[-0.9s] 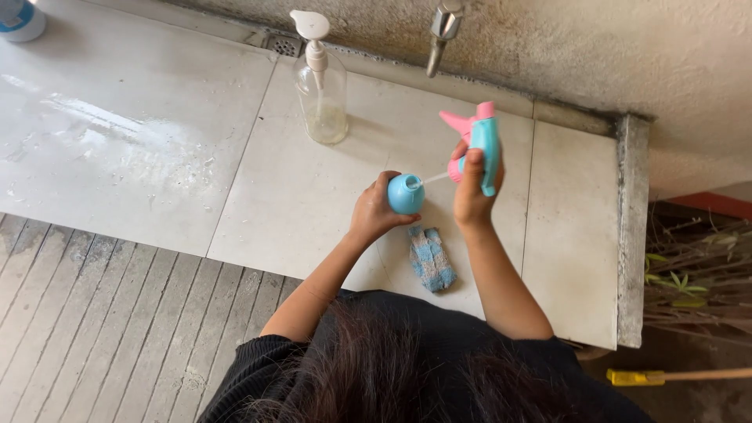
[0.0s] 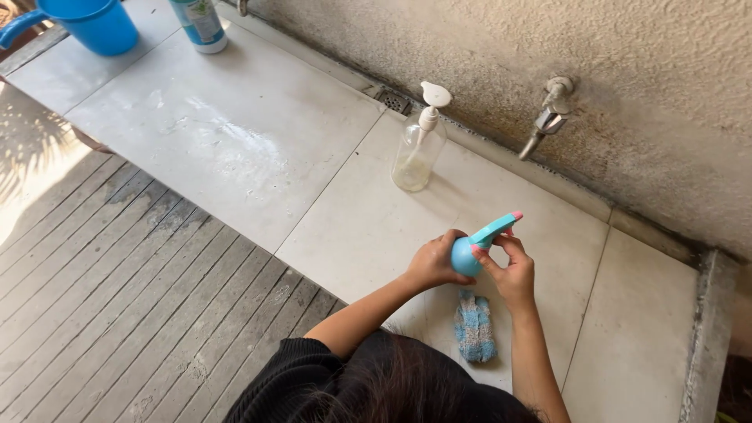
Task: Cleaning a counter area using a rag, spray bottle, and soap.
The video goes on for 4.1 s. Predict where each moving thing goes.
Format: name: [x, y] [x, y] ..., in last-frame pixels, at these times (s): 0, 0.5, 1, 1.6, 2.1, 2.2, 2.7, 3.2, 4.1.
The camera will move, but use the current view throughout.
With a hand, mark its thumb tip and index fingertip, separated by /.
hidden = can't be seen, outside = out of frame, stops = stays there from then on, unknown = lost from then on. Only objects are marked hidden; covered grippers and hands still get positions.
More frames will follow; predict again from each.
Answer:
light blue spray bottle body: [465, 257] [465, 256] [465, 255] [466, 254] [457, 261] [458, 271] [464, 260] [467, 263] [462, 254]
turquoise and pink trigger spray head: [493, 231] [498, 238] [498, 237] [501, 239] [491, 240] [487, 249] [493, 246] [497, 245] [479, 253]
left hand: [473, 282]/[464, 237] [472, 282]/[465, 235] [472, 281]/[464, 236] [474, 279]/[464, 233] [467, 285]/[460, 239] [461, 293]/[470, 243] [478, 282]/[474, 242] [476, 281]/[470, 237] [465, 278]/[470, 234]
right hand: [472, 256]/[488, 239] [467, 247]/[492, 247] [467, 251]/[490, 242] [477, 252]/[494, 237] [464, 259]/[468, 241] [466, 269]/[465, 249] [463, 255]/[477, 243] [469, 262]/[493, 238] [475, 263]/[490, 249]

